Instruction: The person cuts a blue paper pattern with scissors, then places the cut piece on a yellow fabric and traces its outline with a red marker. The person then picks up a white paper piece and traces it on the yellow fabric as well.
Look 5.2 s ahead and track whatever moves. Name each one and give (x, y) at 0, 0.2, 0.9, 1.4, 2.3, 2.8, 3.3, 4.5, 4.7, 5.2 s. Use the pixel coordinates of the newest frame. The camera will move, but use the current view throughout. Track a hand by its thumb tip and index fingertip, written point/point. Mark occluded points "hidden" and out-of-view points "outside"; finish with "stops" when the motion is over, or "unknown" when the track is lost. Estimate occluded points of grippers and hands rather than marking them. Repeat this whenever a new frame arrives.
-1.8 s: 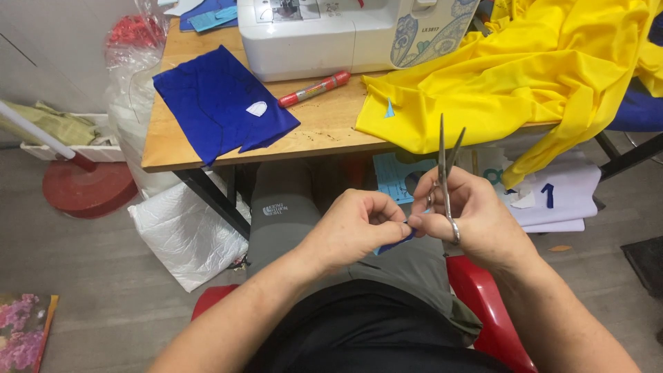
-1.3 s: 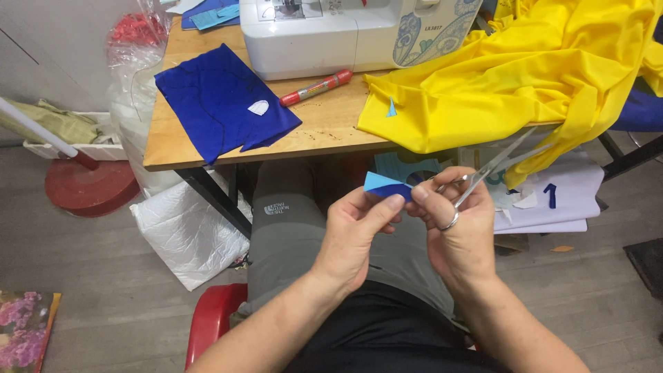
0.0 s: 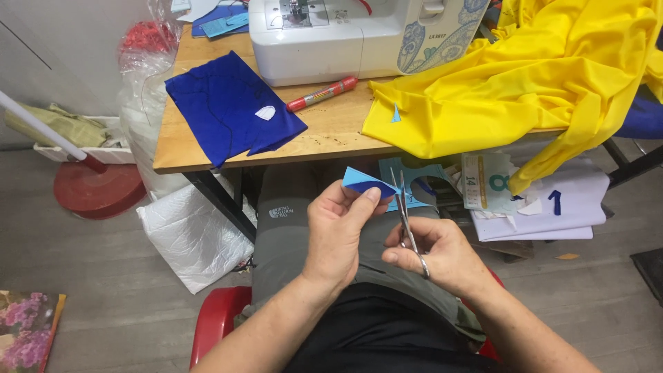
metal scissors: (405, 220) (398, 214) (394, 214) (397, 217) (400, 216) (422, 205) (443, 183) (400, 225) (400, 224) (401, 220)
light blue paper pattern piece: (359, 176) (358, 181) (351, 174) (355, 170) (356, 169) (362, 175) (377, 189) (366, 179) stops
small dark blue fabric petal: (373, 189) (373, 189) (366, 186) (366, 186) (368, 186) (373, 192) (382, 206) (375, 198) stops
left hand: (377, 191)/(376, 182) (378, 193)/(374, 182) (370, 189)/(367, 182) (372, 187)/(372, 184) (373, 188)/(373, 187) (377, 196)/(374, 198) (387, 211)/(384, 212) (377, 201)/(378, 199) stops
right hand: (382, 255)/(388, 247) (369, 245)/(374, 239) (374, 252)/(380, 244) (380, 258)/(387, 250) (382, 254)/(394, 250) (397, 243)/(391, 226) (397, 214)/(404, 189) (388, 271)/(391, 256) (387, 268)/(392, 257) (384, 259)/(395, 258)

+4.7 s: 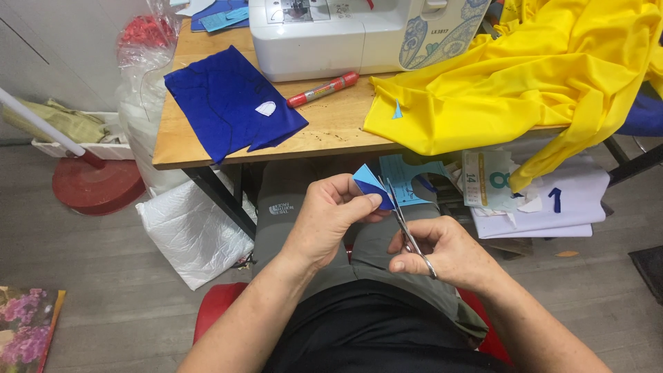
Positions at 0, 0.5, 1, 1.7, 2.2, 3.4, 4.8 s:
metal scissors: (402, 222) (402, 217) (414, 239) (409, 239) (408, 238) (407, 239) (406, 108)
light blue paper pattern piece: (368, 176) (368, 177) (377, 196) (379, 202) (379, 200) (380, 205) (391, 58)
small dark blue fabric petal: (377, 195) (377, 195) (382, 215) (383, 222) (383, 219) (384, 225) (391, 73)
left hand: (380, 197)/(381, 195) (379, 197)/(379, 197) (383, 220)/(380, 220) (385, 224)/(383, 222) (384, 221)/(384, 220) (384, 225)/(387, 223) (390, 76)/(383, 74)
right hand: (389, 266)/(393, 254) (386, 256)/(396, 256) (406, 287)/(416, 270) (401, 286)/(408, 271) (398, 284)/(408, 271) (396, 280)/(409, 271) (393, 136)/(404, 137)

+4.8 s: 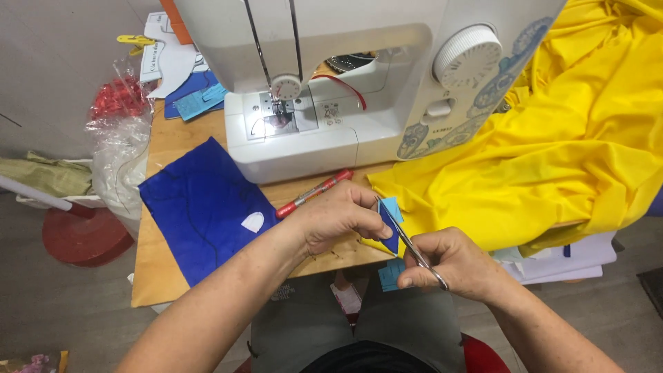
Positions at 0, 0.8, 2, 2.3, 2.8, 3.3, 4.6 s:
metal scissors: (408, 243) (445, 257) (415, 214) (400, 204) (391, 211) (406, 208) (417, 314)
light blue paper pattern piece: (388, 210) (430, 212) (357, 281) (345, 277) hidden hidden hidden
small dark blue fabric petal: (390, 230) (429, 233) (363, 289) (349, 282) (375, 272) (371, 271) (369, 269)
left hand: (388, 234)/(380, 230) (429, 237)/(409, 230) (364, 291)/(362, 296) (350, 283)/(349, 287) (373, 273)/(368, 274) (370, 274)/(364, 276) (367, 273)/(354, 276)
right hand: (394, 283)/(407, 278) (424, 290)/(451, 291) (404, 236)/(419, 219) (398, 223)/(405, 208) (387, 231)/(394, 208) (400, 219)/(401, 196) (437, 318)/(426, 310)

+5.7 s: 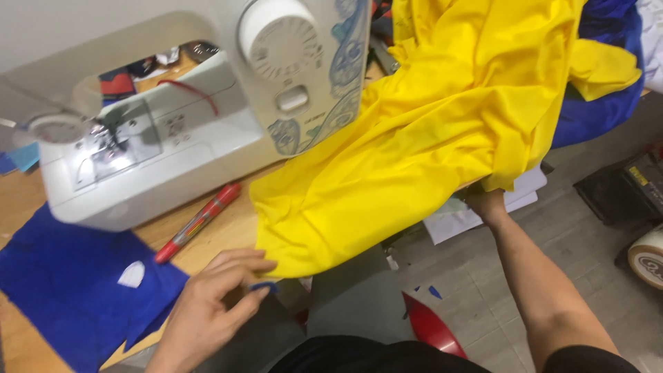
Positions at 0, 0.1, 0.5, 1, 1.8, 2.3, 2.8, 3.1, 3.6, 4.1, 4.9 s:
metal scissors: hidden hidden (533, 169) (555, 224) hidden hidden hidden hidden hidden hidden hidden
light blue paper pattern piece: hidden hidden hidden hidden (198, 251) (204, 254) (211, 256) (210, 271) (203, 267) (196, 264) (198, 261)
small dark blue fabric petal: (263, 287) (262, 284) (263, 282) (266, 285) (201, 259) (188, 257) (197, 254) (201, 250) (183, 246) stops
yellow fabric: (445, 130) (445, 130) (445, 130) (445, 130) (445, 130) (445, 130) (445, 130) (445, 130) (445, 130) (426, 149) (392, 159)
left hand: (266, 290)/(268, 286) (266, 289)/(256, 296) (266, 286)/(272, 270) (269, 290)/(267, 285) (203, 266)/(203, 270) (186, 261)/(197, 266) (194, 254)/(199, 269) (202, 249)/(191, 268) (240, 266)/(226, 263) (295, 249)/(289, 208) (175, 275)/(167, 271)
right hand: (465, 203)/(462, 194) (488, 180)/(485, 174) (520, 177)/(526, 173) (533, 252)/(524, 232) (416, 68)/(398, 36) unknown

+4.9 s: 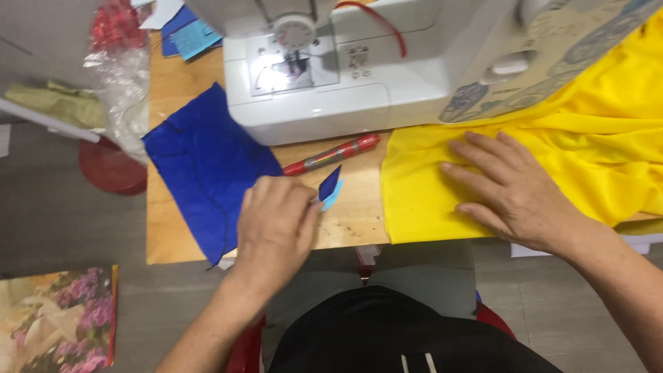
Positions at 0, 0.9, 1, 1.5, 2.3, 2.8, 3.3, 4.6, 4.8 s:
light blue paper pattern piece: (333, 197) (359, 202) (380, 210) (415, 213) (404, 216) stops
left hand: (322, 205)/(315, 199) (342, 220)/(335, 216) (365, 226)/(354, 217) (389, 228)/(377, 220) (361, 221)/(369, 222) (392, 244)/(394, 227) (392, 230)/(388, 225) (397, 242)/(392, 220) (397, 244)/(390, 224)
right hand: (457, 209)/(441, 164) (440, 238)/(438, 229) (433, 239)/(433, 228) (423, 214)/(431, 205) (408, 211)/(403, 197) (403, 210)/(399, 198) (413, 221)/(413, 206) (402, 243)/(408, 206) (403, 241)/(408, 208)

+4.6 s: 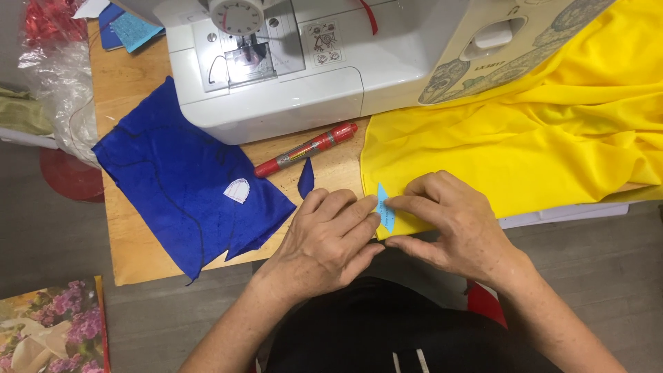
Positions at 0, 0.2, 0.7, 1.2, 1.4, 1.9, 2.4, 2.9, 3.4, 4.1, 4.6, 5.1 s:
red marker: (307, 150) (307, 150) (307, 150) (307, 150) (307, 150) (307, 150) (307, 150) (307, 150) (307, 150) (307, 150) (399, 200) (471, 236)
left hand: (380, 242)/(373, 220) (381, 245)/(372, 225) (377, 246)/(371, 228) (380, 246)/(375, 219) (380, 245)/(378, 216) (384, 250)/(383, 218) (379, 250)/(378, 221) (379, 252)/(378, 223) (380, 251)/(377, 223) (326, 187)/(324, 170) (358, 215)/(376, 200) (410, 280)/(389, 289)
right hand: (386, 242)/(390, 202) (387, 240)/(390, 203) (390, 239)/(392, 203) (392, 240)/(392, 202) (392, 242)/(392, 206) (393, 247)/(391, 209) (392, 239)/(390, 207) (391, 217)/(389, 200) (392, 220)/(380, 193) (397, 216)/(392, 195) (409, 226)/(401, 196) (462, 233)/(441, 241)

